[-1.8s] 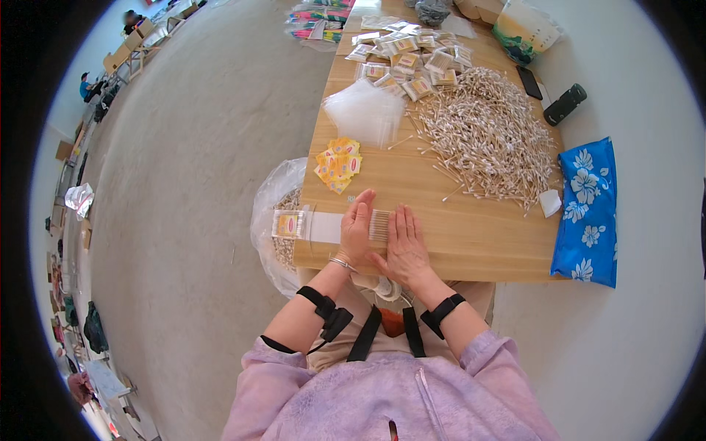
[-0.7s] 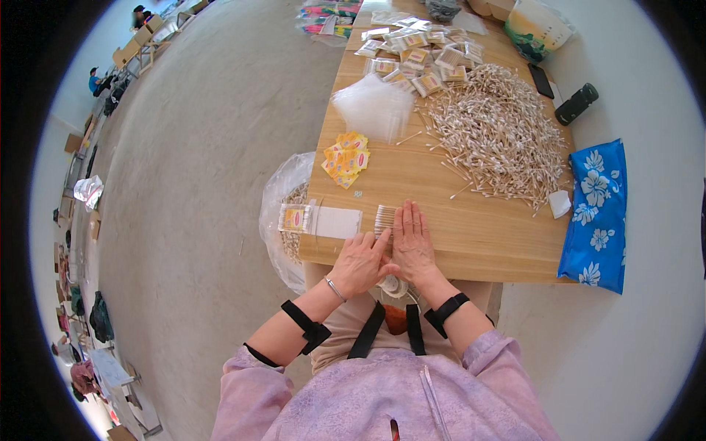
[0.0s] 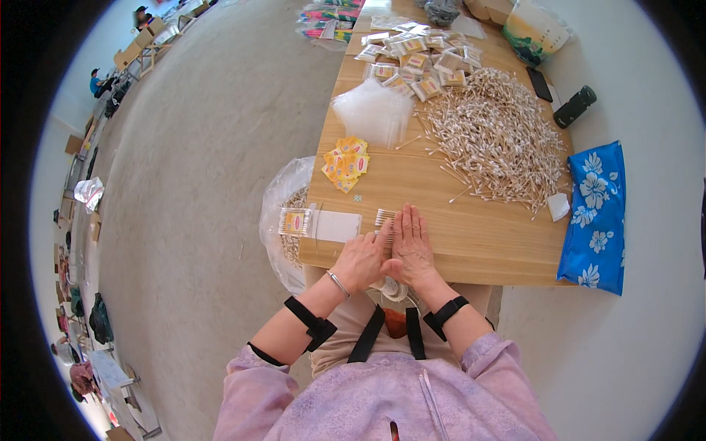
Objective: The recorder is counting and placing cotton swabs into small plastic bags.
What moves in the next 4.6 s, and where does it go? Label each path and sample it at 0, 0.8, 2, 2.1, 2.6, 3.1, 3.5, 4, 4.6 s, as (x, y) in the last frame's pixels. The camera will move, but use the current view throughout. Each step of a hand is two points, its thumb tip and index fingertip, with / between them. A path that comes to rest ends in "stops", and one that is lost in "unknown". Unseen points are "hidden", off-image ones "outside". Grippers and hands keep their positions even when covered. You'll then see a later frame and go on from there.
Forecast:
bunch of cotton swabs: (387, 222) (388, 221) (387, 231) (384, 231) (346, 223) (341, 225) (340, 227) (327, 226) (316, 225)
left hand: (398, 263)/(386, 223) (392, 253)/(385, 216) (373, 217)/(373, 200) (369, 214)/(374, 200) (330, 204)/(337, 193) (323, 207)/(333, 195) (322, 207)/(333, 196) (297, 211)/(287, 192) (291, 208)/(304, 201)
right hand: (387, 251)/(401, 212) (386, 251)/(401, 213) (374, 259)/(398, 219) (373, 257)/(396, 219) (336, 243)/(358, 211) (334, 245)/(356, 210) (333, 248)/(354, 212) (324, 251)/(345, 213) (311, 249)/(332, 212)

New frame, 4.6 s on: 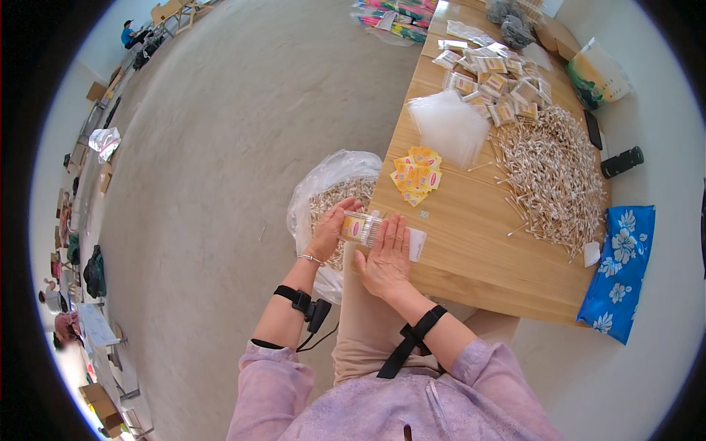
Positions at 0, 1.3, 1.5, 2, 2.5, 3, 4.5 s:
bunch of cotton swabs: hidden hidden hidden (490, 202) (470, 216) (465, 224) (464, 237)
left hand: (342, 206)/(354, 199) (335, 207)/(348, 200) (335, 207)/(335, 197) (457, 251)/(469, 228) (456, 243)/(462, 222) (447, 226)/(452, 207) (459, 242)/(463, 229)
right hand: (358, 254)/(388, 220) (352, 220)/(366, 197) (411, 194)/(423, 173) (482, 216)/(498, 198) (512, 223)/(519, 205) (478, 235)/(477, 228) (484, 222)/(483, 219)

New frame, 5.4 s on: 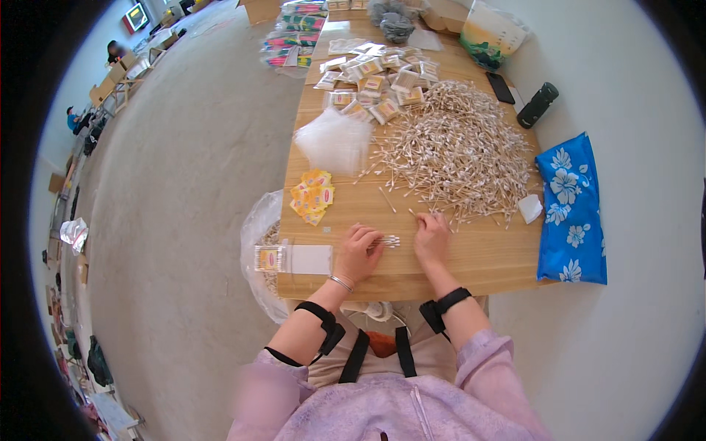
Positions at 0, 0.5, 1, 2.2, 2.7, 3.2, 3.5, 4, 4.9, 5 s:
bunch of cotton swabs: (385, 240) (370, 238) (382, 242) (380, 241) (368, 242) (370, 244) (375, 240) (373, 241) (368, 244) (368, 245)
left hand: (381, 244)/(380, 234) (375, 238)/(367, 217) (376, 240)/(370, 220) (364, 234)/(364, 218) (344, 225)/(348, 212) stops
right hand: (420, 220)/(419, 216) (379, 225)/(377, 222) (414, 220)/(414, 217) (412, 212)/(411, 203) (374, 241)/(387, 214) (366, 266)/(379, 226) (373, 256)/(393, 216) (380, 254)/(381, 249) (374, 246)/(376, 227) (375, 246)/(376, 228)

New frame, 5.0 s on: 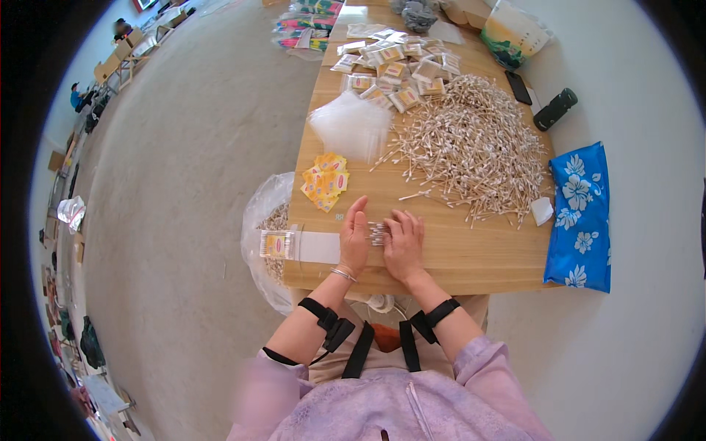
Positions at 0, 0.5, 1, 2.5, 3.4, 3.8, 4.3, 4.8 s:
bunch of cotton swabs: (379, 234) (397, 234) (384, 236) (386, 236) (377, 243) (369, 242) (376, 238) (375, 240)
left hand: (360, 211)/(366, 198) (397, 245)/(393, 225) (371, 229)/(361, 204) (357, 216)/(363, 204) (351, 226)/(360, 211) (342, 222)/(358, 209) (338, 218)/(353, 204) (341, 220)/(358, 207)
right hand: (386, 235)/(389, 217) (417, 200)/(418, 194) (387, 216)/(388, 210) (400, 227)/(411, 208) (389, 236)/(395, 211) (367, 268)/(375, 230) (382, 247)/(394, 217) (393, 231)/(400, 208)

